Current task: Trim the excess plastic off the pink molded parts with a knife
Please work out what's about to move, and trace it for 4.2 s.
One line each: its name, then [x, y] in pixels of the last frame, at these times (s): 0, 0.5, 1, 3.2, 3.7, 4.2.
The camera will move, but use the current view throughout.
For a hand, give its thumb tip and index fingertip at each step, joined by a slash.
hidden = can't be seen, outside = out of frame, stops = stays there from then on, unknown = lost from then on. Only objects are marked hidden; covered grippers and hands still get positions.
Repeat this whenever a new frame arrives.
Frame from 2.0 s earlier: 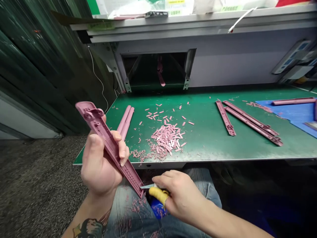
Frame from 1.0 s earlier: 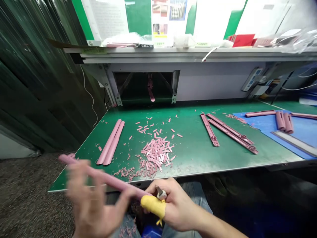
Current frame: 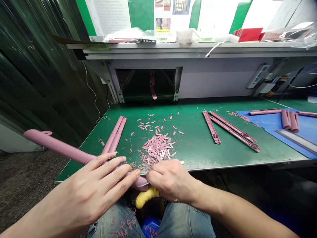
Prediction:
small trimming knife: [149, 183] [150, 184] [147, 182] [147, 168] [191, 117] [151, 110]
long pink molded part: [87, 159] [103, 201] hidden [122, 160] [217, 127] [213, 127]
long pink molded part: [153, 90] [153, 90] [153, 90] [153, 90] [153, 90] [139, 106]
left hand: [113, 188]/[141, 179] [125, 207]/[133, 180] unknown
right hand: [145, 184]/[155, 184] [150, 181]/[157, 186] [145, 180]/[155, 182] [136, 187]/[140, 150] [184, 119]/[186, 117] [143, 117]/[146, 118]

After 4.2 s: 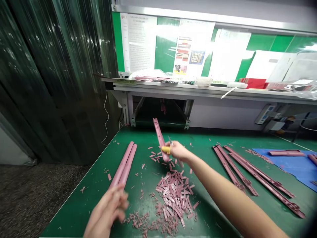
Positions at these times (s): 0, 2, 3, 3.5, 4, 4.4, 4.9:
small trimming knife: [170, 143] outside [169, 202] [168, 220] outside [186, 188] [168, 235]
long pink molded part: [161, 139] outside outside outside outside outside outside
right hand: [161, 150]/[163, 151] outside [164, 227]/[177, 214] outside outside/[163, 235] [187, 192]/[183, 181] outside

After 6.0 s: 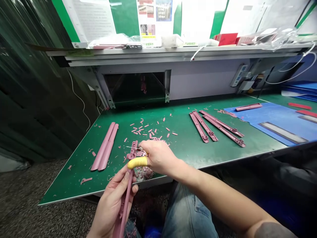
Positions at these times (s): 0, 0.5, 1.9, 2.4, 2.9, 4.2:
small trimming knife: [138, 149] [130, 196] [137, 156] [137, 167] [151, 234] [159, 182]
long pink molded part: [126, 195] [122, 208] [130, 191] [131, 198] [72, 210] [86, 182]
left hand: [131, 173]/[131, 163] [130, 162]/[131, 154] [130, 179]/[132, 167] [131, 185]/[132, 173] outside/[94, 195] [120, 207]/[131, 188]
right hand: [130, 162]/[144, 155] [126, 205]/[138, 195] [132, 164]/[136, 172] [136, 173]/[144, 181] outside/[146, 236] [136, 214]/[139, 208]

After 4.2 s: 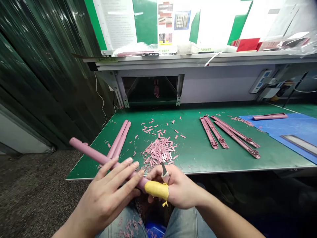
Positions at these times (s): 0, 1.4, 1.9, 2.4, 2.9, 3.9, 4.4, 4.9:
small trimming knife: [165, 173] [154, 188] [154, 201] [178, 162] [165, 184] [139, 226] [141, 215] [141, 228]
long pink molded part: [109, 163] hidden [117, 235] [146, 212] [122, 186] [127, 175] [132, 170] [126, 167]
right hand: [145, 193]/[146, 192] [154, 186]/[158, 187] [156, 197]/[161, 199] [166, 169]/[168, 174] outside/[143, 228] outside/[145, 228] outside/[149, 215] outside/[132, 237]

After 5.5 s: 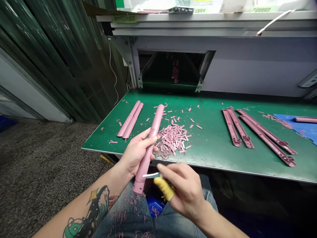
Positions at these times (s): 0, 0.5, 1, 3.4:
small trimming knife: [157, 175] [192, 147] [211, 141] [191, 133]
long pink molded part: [150, 145] [181, 126] [201, 123] [162, 135]
left hand: [160, 139]/[158, 128] [173, 156]/[171, 143] [177, 156]/[173, 145] [172, 145]/[168, 155]
right hand: [162, 180]/[160, 166] [167, 150]/[170, 150] [184, 141]/[192, 147] [176, 132]/[177, 140]

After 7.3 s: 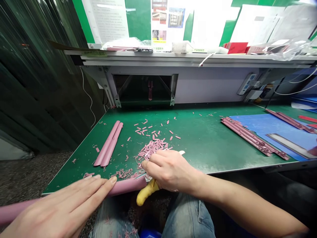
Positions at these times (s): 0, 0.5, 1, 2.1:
small trimming knife: [148, 177] [146, 181] [156, 151] outside
long pink molded part: hidden hidden [118, 198] [122, 187]
right hand: [145, 174]/[151, 171] [148, 177]/[152, 178] [152, 158]/[148, 161] outside

